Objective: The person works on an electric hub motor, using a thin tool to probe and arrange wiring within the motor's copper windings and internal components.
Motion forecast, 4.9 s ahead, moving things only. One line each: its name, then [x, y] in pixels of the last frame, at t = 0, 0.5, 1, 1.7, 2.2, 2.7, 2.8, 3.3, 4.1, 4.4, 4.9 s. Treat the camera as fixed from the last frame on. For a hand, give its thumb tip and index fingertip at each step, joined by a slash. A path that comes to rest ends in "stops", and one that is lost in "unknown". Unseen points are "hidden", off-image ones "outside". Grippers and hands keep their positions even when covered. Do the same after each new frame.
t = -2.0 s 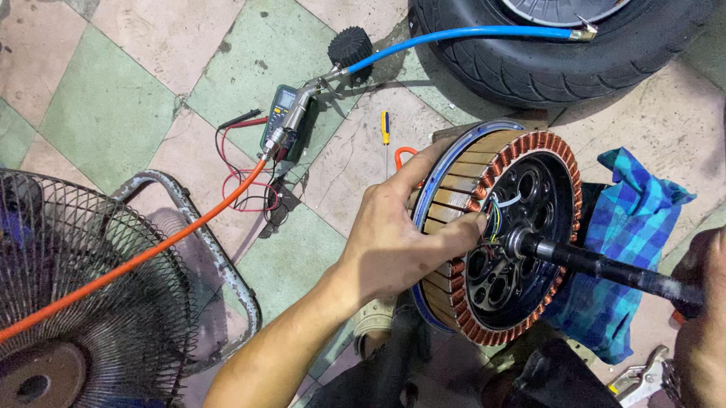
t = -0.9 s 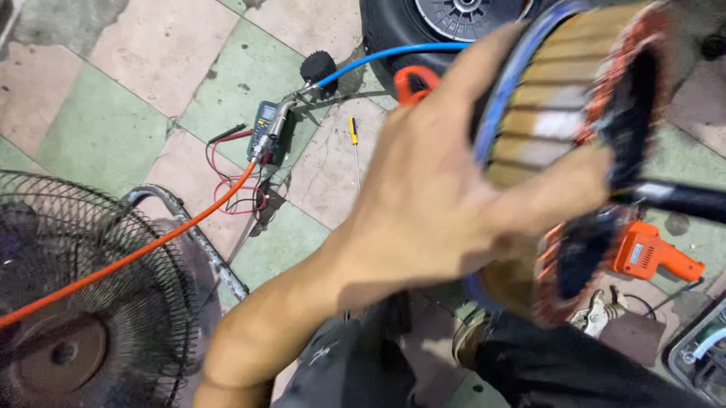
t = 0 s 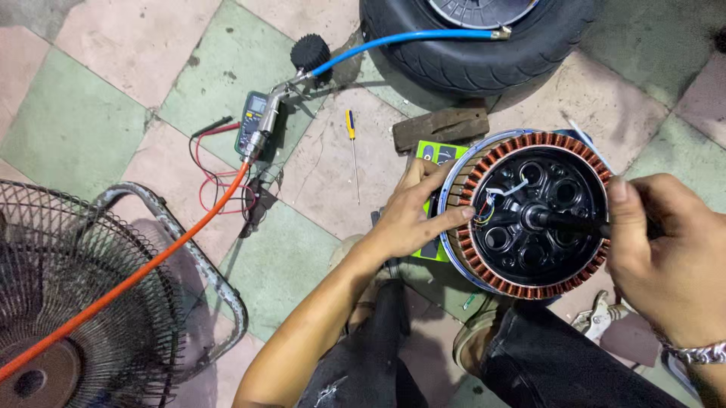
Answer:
hub motor stator with copper windings and axle: [528, 215] [526, 220] [514, 210] [514, 210] [492, 202] [491, 206] [495, 207] [509, 206] [501, 202] [488, 196] [488, 197]
thin bent metal spoke: [588, 142] [576, 174] [506, 185] [403, 201] [407, 201] hidden hidden hidden [396, 213] [390, 208] [388, 192]
left hand: [471, 219]/[457, 164] [436, 203]/[426, 168] [407, 234]/[427, 242] [381, 223]/[394, 204] [384, 230]/[402, 205] [417, 238]/[410, 209] [416, 243]/[408, 209] [416, 241]/[421, 202] [381, 224]/[391, 208] [378, 220]/[392, 203] [373, 212]/[383, 191]
right hand: [616, 184]/[615, 200] [612, 214]/[617, 227] [434, 305]/[423, 284] [568, 236]/[572, 192] [484, 205]/[477, 131] [470, 205]/[467, 145] [470, 202]/[468, 145] [475, 187]/[473, 140] [489, 168]/[507, 131] [486, 171]/[507, 133] [479, 175]/[499, 137]

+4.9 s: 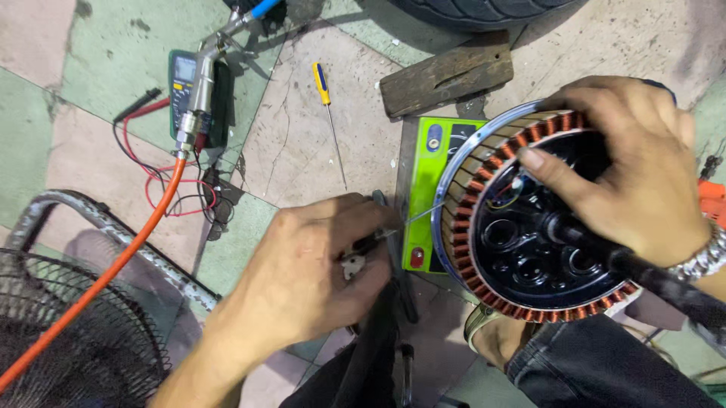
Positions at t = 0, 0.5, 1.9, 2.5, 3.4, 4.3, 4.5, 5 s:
hub motor stator with copper windings and axle: [544, 211] [570, 212] [576, 222] [539, 210] [533, 219] [529, 213] [532, 210] [543, 213]
thin bent metal spoke: [403, 223] [378, 265] [455, 170] [410, 195] [449, 149] [505, 155] [523, 181] [503, 127]
left hand: [382, 256]/[395, 221] [380, 325]/[422, 231] [458, 195]/[463, 185] [435, 218]/[434, 191] [445, 195]/[445, 177] [472, 208]/[475, 172] [477, 221]/[482, 195] [478, 189]/[476, 179]
right hand: [526, 162]/[561, 101] [515, 171]/[552, 113] [515, 173]/[546, 114] unknown

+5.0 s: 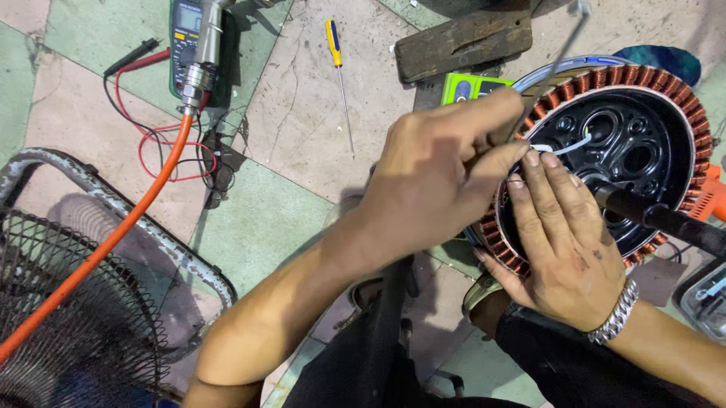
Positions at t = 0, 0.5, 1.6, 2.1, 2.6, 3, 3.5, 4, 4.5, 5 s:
hub motor stator with copper windings and axle: [590, 168] [586, 164] [601, 166] [599, 175] [601, 174] [602, 177] [601, 175] [606, 181] [604, 179] [593, 176]
thin bent metal spoke: [547, 79] hidden [502, 313] [481, 78] [455, 169] [502, 308] [501, 304] [509, 308] [483, 213] [457, 117]
left hand: [516, 147]/[513, 138] [503, 167]/[522, 172] [500, 253]/[484, 260] [497, 139]/[496, 122] [496, 201]/[500, 191] [513, 249]/[496, 247] [506, 257]/[503, 242] [486, 205]/[502, 212] [484, 173]/[489, 168] [484, 145]/[475, 146]
right hand: [485, 253]/[516, 177] [486, 256]/[519, 181] [496, 259]/[515, 175] [486, 250]/[529, 166] [482, 250]/[535, 165] [491, 262]/[536, 167] [490, 253]/[531, 166] [489, 252]/[534, 171] [486, 250]/[534, 169] [482, 249]/[525, 169]

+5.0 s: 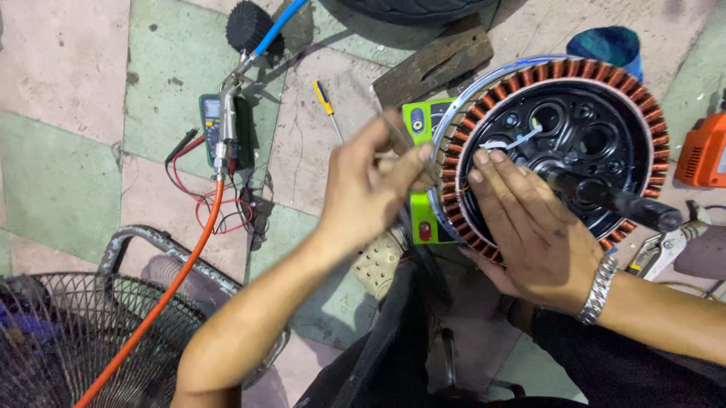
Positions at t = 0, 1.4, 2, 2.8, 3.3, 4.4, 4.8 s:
hub motor stator with copper windings and axle: [550, 162] [554, 159] [559, 156] [516, 166] stops
thin bent metal spoke: [399, 138] [404, 111] [377, 197] [326, 185] [312, 182] stops
tire inflator gun with gauge and hoses: [227, 118] [227, 118] [227, 118] [227, 118] [206, 100] [214, 131] [203, 90]
left hand: [428, 157]/[423, 159] [428, 132]/[420, 128] [416, 185]/[411, 186] [300, 145]/[274, 137] [256, 81]/[217, 94] [259, 124]/[240, 114] [223, 90]/[188, 81]
right hand: [472, 251]/[480, 169] [465, 254]/[477, 171] [466, 252]/[477, 170] [449, 64]/[454, 45] outside [360, 56]/[380, 32] [523, 73]/[508, 32]

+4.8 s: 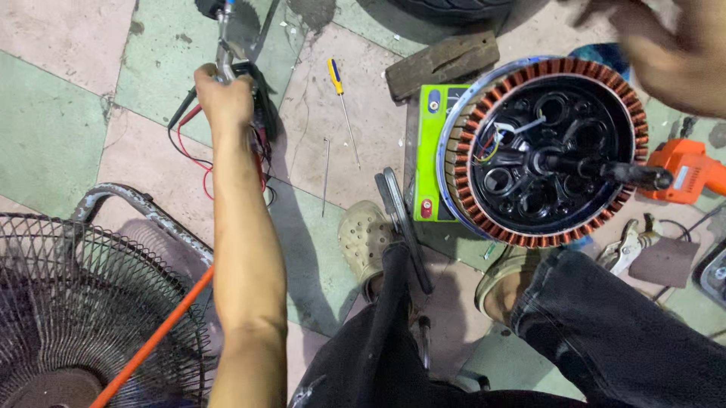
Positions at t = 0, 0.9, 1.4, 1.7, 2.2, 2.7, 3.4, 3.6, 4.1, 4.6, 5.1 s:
hub motor stator with copper windings and axle: [544, 153] [559, 161] [540, 156] [537, 148] [549, 156] [547, 159] [545, 161] [550, 158] [553, 152] [548, 167] [547, 164]
yellow and blue screwdriver: [343, 100] [343, 100] [343, 100] [351, 103] [400, 141] [465, 47] [405, 82] [402, 104] [465, 115] [494, 83] [448, 115]
tire inflator gun with gauge and hoses: [227, 74] [244, 82] stops
left hand: [247, 78]/[213, 63] [328, 182]/[319, 174] [364, 124]/[349, 115] [362, 121]/[340, 108] [391, 167]/[405, 166] [444, 79]/[441, 93] [403, 113]/[413, 126] [404, 133]/[414, 145] [451, 137]/[457, 128] [472, 113]/[468, 127] [430, 139]/[445, 147]
right hand: [548, 90]/[536, 58] [554, 179]/[575, 170] [548, 179]/[576, 163] [554, 183]/[577, 148] [633, 135]/[659, 125] [622, 188]/[634, 216] [616, 190]/[627, 223] [639, 168]/[667, 157] [615, 217]/[676, 157] [598, 237]/[620, 248] [626, 188]/[644, 180]

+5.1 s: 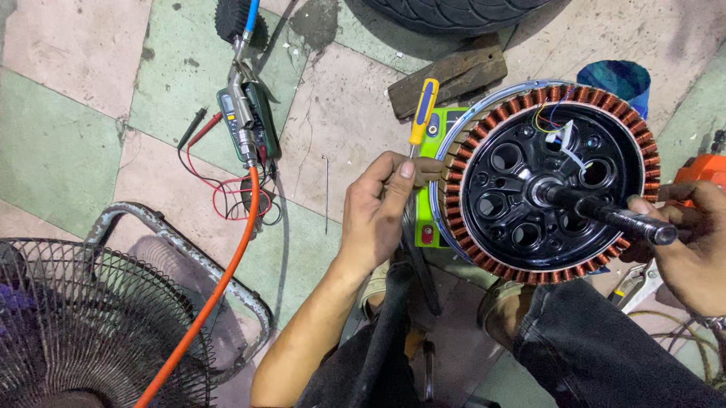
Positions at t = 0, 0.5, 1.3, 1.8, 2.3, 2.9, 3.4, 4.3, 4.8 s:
hub motor stator with copper windings and axle: [544, 182] [529, 165] [529, 165] [529, 165] [529, 165] [522, 166] [517, 163] stops
yellow and blue screwdriver: [413, 150] [340, 149] [324, 161] [305, 191] [297, 222] [271, 212] [288, 194] [306, 179] [318, 180]
metal tire levers: [421, 266] [421, 266] [414, 234] [413, 235] [405, 239] [372, 221] [372, 221] [408, 240] [405, 241]
left hand: [409, 165]/[428, 170] [362, 169]/[360, 162] [332, 151]/[324, 151] [311, 181]/[311, 182] [287, 211]/[289, 212] [247, 205]/[256, 204] [267, 192]/[272, 192] [305, 171]/[304, 162] [317, 171]/[314, 159]
right hand: [634, 207]/[656, 197] [529, 357]/[521, 332] [444, 279]/[455, 260] [445, 284]/[449, 269] [432, 288]/[446, 263] [434, 222]/[459, 189] [445, 239]/[468, 211] [426, 276]/[438, 258] [421, 279]/[434, 253]

